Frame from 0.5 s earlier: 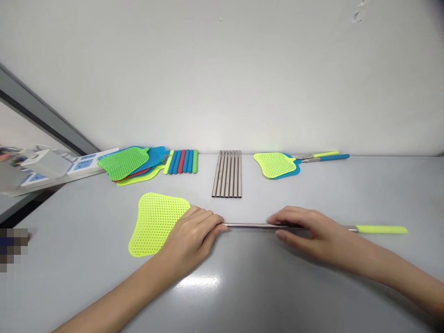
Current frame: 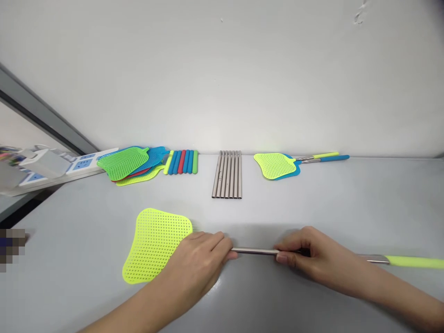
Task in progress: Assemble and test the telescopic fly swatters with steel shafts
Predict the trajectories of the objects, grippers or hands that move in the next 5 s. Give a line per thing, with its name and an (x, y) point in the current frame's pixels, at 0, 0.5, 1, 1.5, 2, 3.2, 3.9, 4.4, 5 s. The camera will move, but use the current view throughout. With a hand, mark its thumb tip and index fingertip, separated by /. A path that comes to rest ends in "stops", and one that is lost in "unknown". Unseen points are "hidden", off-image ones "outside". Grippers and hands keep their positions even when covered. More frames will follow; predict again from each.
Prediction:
neon yellow telescopic fly swatter: (272, 252) (271, 262) (270, 260) (274, 239) (271, 232) (270, 254) (269, 234) stops
left hand: (233, 255)/(225, 259) (242, 268)/(232, 276) (244, 265)/(233, 268) (231, 246)/(222, 249) (226, 238)/(212, 246) (238, 256)/(223, 259) (229, 242)/(213, 249) stops
right hand: (279, 253)/(302, 272) (274, 268)/(301, 280) (272, 266)/(295, 290) (298, 250)/(307, 258) (298, 235)/(312, 245) (286, 258)/(301, 280) (305, 241)/(319, 247) (303, 236)/(311, 245) (303, 235)/(311, 244)

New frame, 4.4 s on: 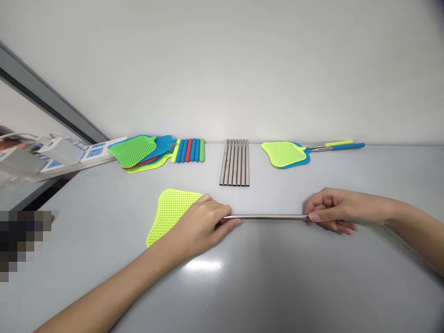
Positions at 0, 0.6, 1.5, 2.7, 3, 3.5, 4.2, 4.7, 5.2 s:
neon yellow telescopic fly swatter: (276, 216) (277, 217) (278, 216) (279, 215) (279, 211) (277, 212) (282, 221) (281, 229) (280, 238)
left hand: (238, 222)/(220, 230) (238, 221)/(222, 231) (238, 221)/(222, 230) (238, 221)/(222, 230) (238, 218)/(222, 229) (236, 220)/(222, 229) (243, 225)/(227, 235) (245, 231)/(228, 240) (252, 240)/(235, 247)
right hand: (311, 219)/(320, 228) (311, 219)/(319, 227) (311, 217)/(323, 230) (328, 232)/(320, 229) (342, 211)/(346, 217) (340, 213)/(341, 225) (321, 223)/(329, 239) (307, 231)/(326, 248) (298, 240)/(323, 256)

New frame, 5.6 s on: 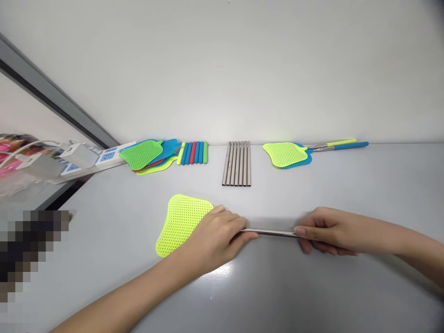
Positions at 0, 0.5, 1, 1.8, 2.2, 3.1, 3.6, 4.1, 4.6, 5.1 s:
neon yellow telescopic fly swatter: (281, 233) (281, 218) (280, 218) stops
left hand: (255, 235)/(238, 242) (244, 222)/(238, 224) (244, 223)/(239, 226) (244, 222)/(240, 225) (245, 222)/(240, 225) (244, 222)/(240, 225) (243, 221)/(240, 226) (239, 223)/(256, 214) (242, 224)/(251, 219) (228, 206)/(240, 200)
right hand: (299, 235)/(310, 255) (309, 228)/(322, 234) (307, 225)/(317, 233) (305, 224)/(316, 233) (305, 223)/(315, 233) (305, 222)/(315, 233) (304, 222)/(315, 233) (305, 224)/(315, 232) (306, 226)/(316, 234) (308, 229)/(317, 232)

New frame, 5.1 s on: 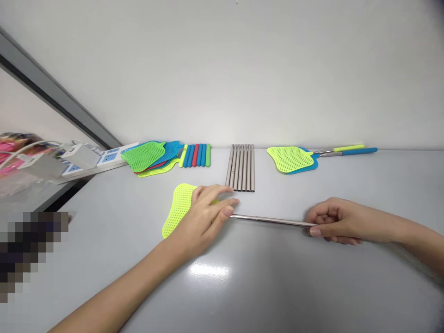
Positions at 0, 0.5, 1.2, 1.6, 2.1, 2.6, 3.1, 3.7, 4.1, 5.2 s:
neon yellow telescopic fly swatter: (282, 222) (279, 219) (276, 236) (276, 243) (277, 245) (279, 248) (282, 252) (284, 255) (287, 256) (288, 256)
left hand: (229, 209)/(242, 203) (202, 189)/(195, 189) (196, 184)/(190, 192) (199, 187)/(191, 193) (199, 189)/(194, 196) (202, 189)/(197, 200) (205, 192)/(201, 203) (208, 194)/(205, 206) (210, 196)/(207, 208) (212, 197)/(209, 208)
right hand: (315, 236)/(324, 240) (312, 229)/(326, 239) (308, 253)/(322, 264) (304, 252)/(322, 273) (301, 249)/(322, 275) (301, 250)/(322, 275) (301, 252)/(324, 278) (298, 253)/(327, 283) (296, 254)/(325, 282) (292, 249)/(317, 281)

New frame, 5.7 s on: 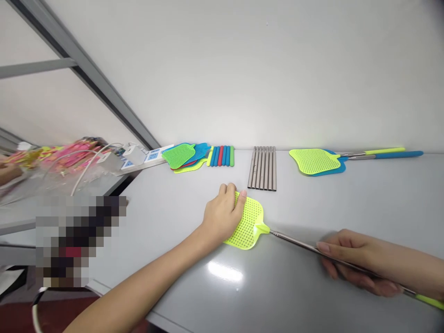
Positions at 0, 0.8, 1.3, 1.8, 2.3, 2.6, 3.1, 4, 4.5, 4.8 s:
neon yellow telescopic fly swatter: (316, 250) (321, 258) (309, 249) (308, 247) (308, 246) (309, 245) (309, 248) (297, 249) (300, 257) (298, 252)
left hand: (244, 193)/(238, 199) (246, 194)/(240, 197) (244, 194)/(237, 197) (239, 192)/(232, 192) (236, 192)/(229, 195) (251, 207)/(251, 197) (276, 238)/(270, 232) (273, 254)/(258, 249) (293, 270)/(275, 263) (288, 264)/(270, 259)
right hand: (317, 244)/(331, 276) (326, 255)/(328, 279) (333, 259)/(320, 267) (350, 272)/(338, 274) (375, 292)/(374, 286) (369, 282)/(366, 280) (368, 285)/(366, 280) (408, 277)/(419, 296) (390, 278)/(398, 301) (388, 280)/(378, 283)

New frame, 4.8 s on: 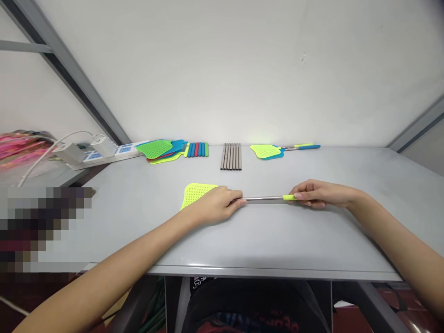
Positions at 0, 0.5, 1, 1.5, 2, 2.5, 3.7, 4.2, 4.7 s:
neon yellow telescopic fly swatter: (253, 198) (253, 198) (247, 197) (251, 199) (244, 195) (242, 200) (253, 200) (255, 194) (291, 149)
left hand: (245, 202)/(235, 209) (246, 202)/(236, 209) (241, 199)/(233, 205) (250, 201)/(242, 208) (237, 197)/(227, 204) (237, 201)/(229, 209) (242, 201)/(236, 209) (247, 195)/(240, 201) (281, 149)/(277, 148)
right hand: (296, 197)/(295, 206) (295, 197)/(291, 203) (295, 195)/(298, 206) (287, 195)/(296, 210) (288, 192)/(290, 203) (286, 197)/(295, 208) (288, 193)/(309, 206) (292, 182)/(311, 197) (323, 142)/(334, 152)

